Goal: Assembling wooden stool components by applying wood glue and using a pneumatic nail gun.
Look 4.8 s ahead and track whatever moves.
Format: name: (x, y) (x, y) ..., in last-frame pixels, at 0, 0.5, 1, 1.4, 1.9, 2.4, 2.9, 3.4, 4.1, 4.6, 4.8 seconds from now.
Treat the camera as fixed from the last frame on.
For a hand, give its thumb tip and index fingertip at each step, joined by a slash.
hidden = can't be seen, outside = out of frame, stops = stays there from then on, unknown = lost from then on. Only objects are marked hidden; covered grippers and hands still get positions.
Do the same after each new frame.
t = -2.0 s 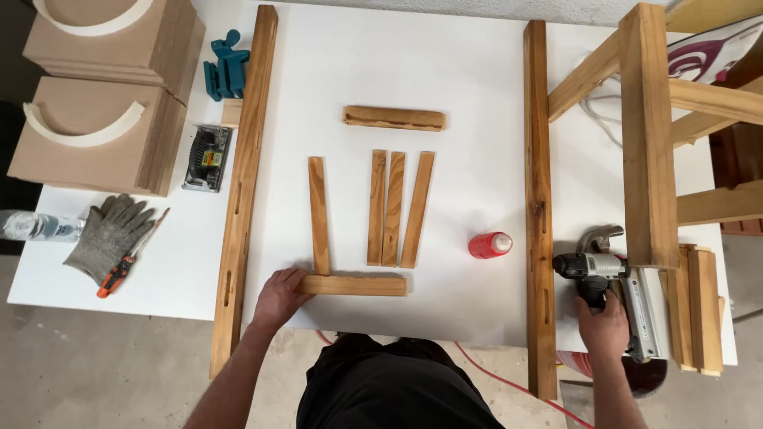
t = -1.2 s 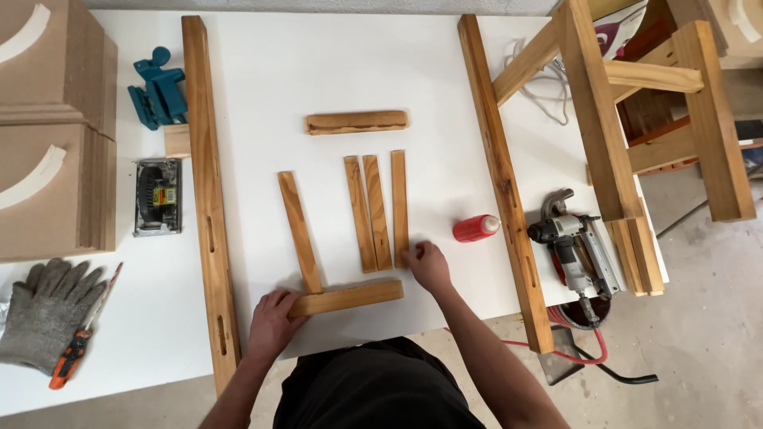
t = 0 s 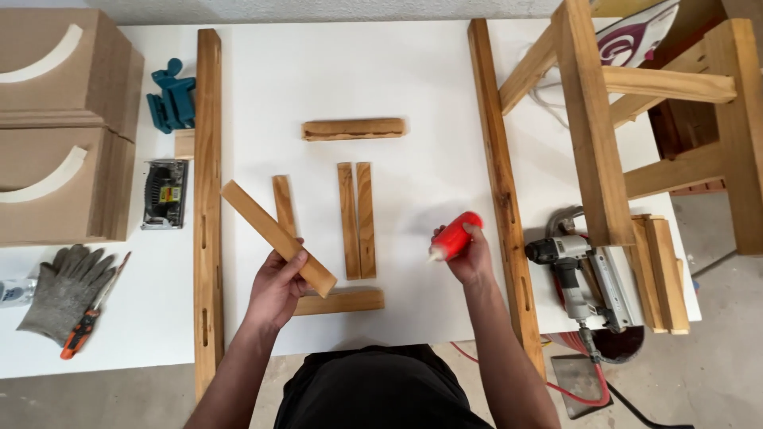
red glue bottle: (455, 236) (478, 256) (449, 275) (443, 277) (441, 277) (443, 253) (444, 260) (436, 250) (461, 243) (453, 251) (451, 248)
plain wooden slat: (279, 238) (264, 312) (224, 328) (225, 326) (225, 329) (227, 331) (267, 266) (266, 262) (301, 265) (320, 270) (320, 271)
left hand: (305, 253)/(303, 244) (324, 334)/(314, 319) (261, 348)/(296, 339) (269, 347)/(297, 336) (268, 350)/(299, 339) (284, 353)/(303, 342) (329, 280)/(327, 273) (329, 277)/(325, 269) (326, 278)/(334, 260) (333, 275)/(338, 273) (333, 275)/(336, 273)
right hand: (463, 223)/(451, 228) (455, 278)/(463, 226) (409, 299)/(424, 257) (407, 292)/(420, 260) (407, 291)/(419, 257) (422, 255)/(433, 230) (412, 269)/(433, 245) (412, 251)/(422, 235) (454, 240)/(456, 226) (460, 255)/(451, 236) (457, 246)/(445, 238)

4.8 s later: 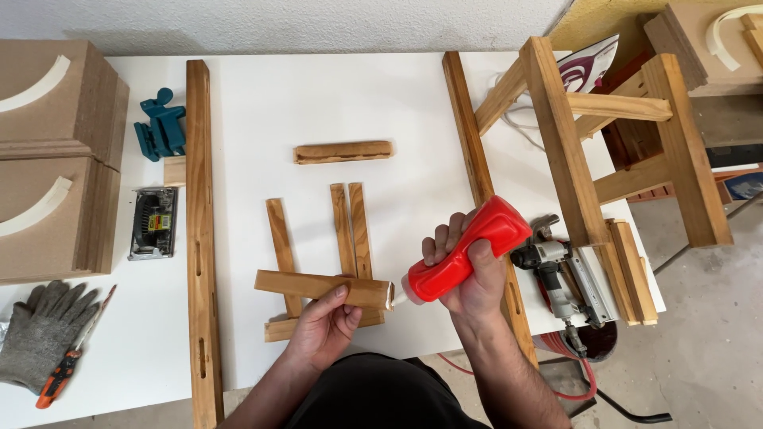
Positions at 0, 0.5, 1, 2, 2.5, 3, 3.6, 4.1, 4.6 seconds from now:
red glue bottle: (469, 250) (466, 243) (464, 226) (449, 225) stops
plain wooden slat: (324, 288) (323, 290) (325, 293) (208, 280) (270, 243) (357, 231) stops
wavy-grained wooden slat: (360, 236) (360, 236) (360, 236) (356, 236) (410, 221) stops
darker wooden slat: (343, 236) (343, 236) (343, 236) (339, 238) (395, 221) stops
left hand: (343, 290)/(346, 288) (343, 291)/(351, 282) (346, 295)/(354, 286) (258, 319)/(254, 313) (295, 280)/(286, 262) (362, 260)/(355, 252) (354, 266)/(356, 259) stops
right hand: (480, 246)/(463, 242) (480, 235)/(461, 236) (479, 206)/(464, 211) (333, 267)/(361, 245) (390, 255)/(400, 242) (368, 328)/(368, 305) (369, 322)/(369, 305) stops

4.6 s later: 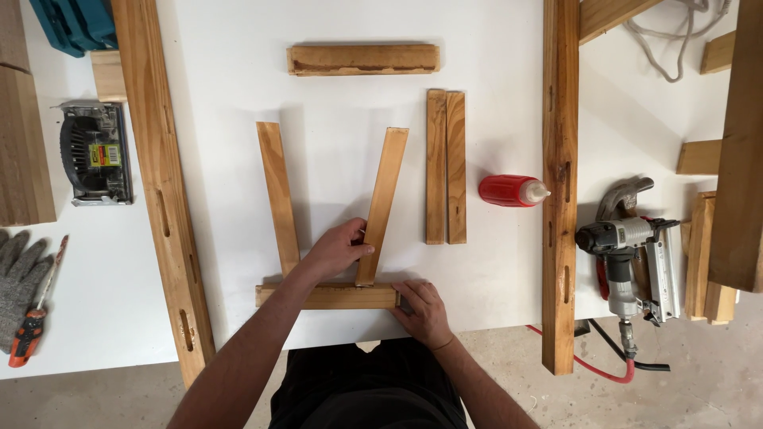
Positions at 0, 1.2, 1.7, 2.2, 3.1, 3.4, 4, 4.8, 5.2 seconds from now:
pneumatic nail gun: (624, 255) (624, 255) (624, 255) (624, 255) (624, 255) (624, 255) (624, 255) (624, 255) (648, 276)
plain wooden slat: (381, 206) (369, 219) (366, 230) (369, 220) (372, 228) (371, 225) (364, 217) (378, 206) (378, 206)
wooden crossrail with attached slat: (328, 296) (331, 302) (329, 306) (330, 307) (335, 309) (333, 301) stops
left hand: (379, 247)/(374, 229) (367, 261)/(352, 244) (354, 260)/(378, 262) (354, 268)/(373, 263) (359, 280)/(374, 271) (366, 321)/(354, 269) (360, 318)/(361, 278) (366, 314)/(366, 274) (369, 313)/(368, 272)
right hand: (390, 304)/(393, 282) (390, 310)/(393, 286) (388, 316)/(393, 291) (380, 320)/(391, 294) (386, 321)/(396, 298) (384, 330)/(401, 291) (348, 236)/(373, 228) (574, 263)/(594, 263) (627, 307)/(641, 303)

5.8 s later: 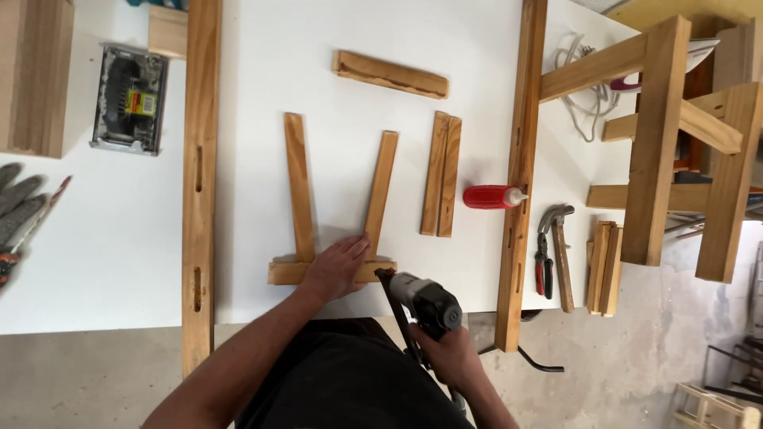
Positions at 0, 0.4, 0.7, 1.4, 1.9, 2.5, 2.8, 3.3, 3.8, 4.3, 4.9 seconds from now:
pneumatic nail gun: (423, 312) (402, 298) (398, 297) (397, 294) (397, 294) (398, 294) (472, 335) (584, 293) (570, 264) (574, 274) (574, 274)
plain wooden slat: (380, 194) (380, 194) (380, 194) (380, 194) (380, 194) (380, 194) (380, 194) (380, 194) (380, 194) (380, 194) (401, 210)
wooden crossrail with attached slat: (331, 273) (331, 273) (331, 273) (331, 273) (331, 273) (331, 273) (331, 273) (331, 273) (331, 273) (359, 268) (366, 284)
left hand: (362, 285)/(369, 244) (365, 284)/(370, 243) (363, 281)/(369, 244) (364, 280)/(369, 245) (362, 276)/(370, 241) (364, 280)/(370, 243) (368, 279)/(375, 243) (385, 283)/(390, 241) (330, 297)/(306, 262) (314, 286)/(317, 263) (311, 294)/(312, 272)
right hand: (412, 328)/(421, 334) (392, 314)/(405, 336) (389, 313)/(404, 335) (384, 311)/(397, 333) (385, 311)/(399, 319) (385, 309)/(395, 323) (453, 348)/(460, 381) (561, 309)/(574, 302) (546, 278)/(562, 270) (534, 280)/(545, 270) (427, 292)/(426, 273)

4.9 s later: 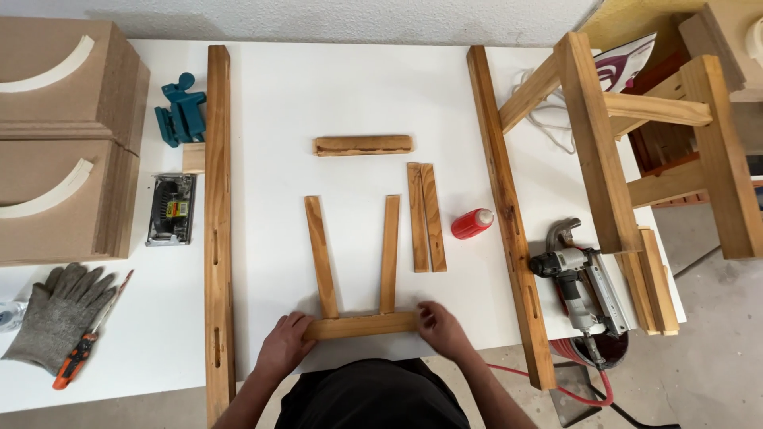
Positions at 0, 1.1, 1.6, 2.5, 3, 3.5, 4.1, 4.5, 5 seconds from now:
red glue bottle: (471, 224) (471, 224) (471, 224) (471, 226) (481, 236) (460, 278) (493, 291) (491, 287) (486, 284)
wavy-grained wooden slat: (433, 218) (402, 226) (376, 226) (320, 261) (312, 270) (335, 258) (372, 262) (375, 267) (375, 271)
left hand: (314, 343)/(313, 321) (378, 276)/(372, 263) (389, 260)/(384, 246) (342, 273)/(331, 267) (333, 277)/(322, 273) (341, 263)/(340, 264) (370, 266)/(373, 266) (376, 264)/(366, 276) (378, 268)/(369, 280)
right hand: (421, 325)/(419, 307) (405, 284)/(409, 278) (399, 285)/(395, 279) (493, 229)/(451, 239) (486, 217)/(481, 217) (439, 290)/(446, 278) (488, 321)/(497, 267) (490, 319)/(500, 266) (503, 319)/(491, 267)

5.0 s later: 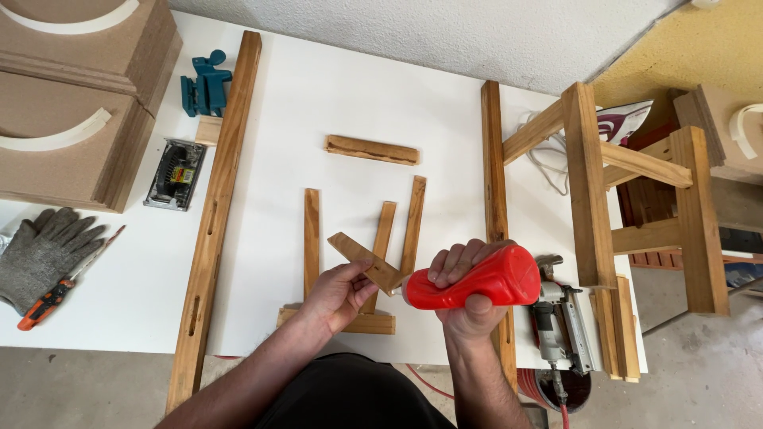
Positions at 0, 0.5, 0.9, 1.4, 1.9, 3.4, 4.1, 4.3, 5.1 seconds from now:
red glue bottle: (472, 281) (481, 275) (492, 269) (451, 262) (454, 260) (451, 281) (453, 280) (452, 273) (471, 253)
wavy-grained wooden slat: (365, 263) (368, 263) (354, 236) (348, 217) (347, 221) (280, 261) (281, 262) (283, 261) (352, 211)
left hand: (371, 257)/(361, 267) (372, 257)/(361, 266) (373, 251)/(362, 248) (372, 246)/(360, 232) (369, 247)/(358, 234) (315, 302)/(320, 293) (315, 301)/(321, 293) (316, 301)/(322, 293) (363, 255)/(356, 243)
right hand: (486, 306)/(480, 262) (495, 295)/(488, 257) (501, 278)/(495, 250) (440, 261)/(450, 240) (437, 257)/(449, 239) (493, 254)/(456, 254) (499, 251)/(460, 253) (492, 247)/(457, 250) (482, 240)/(473, 242)

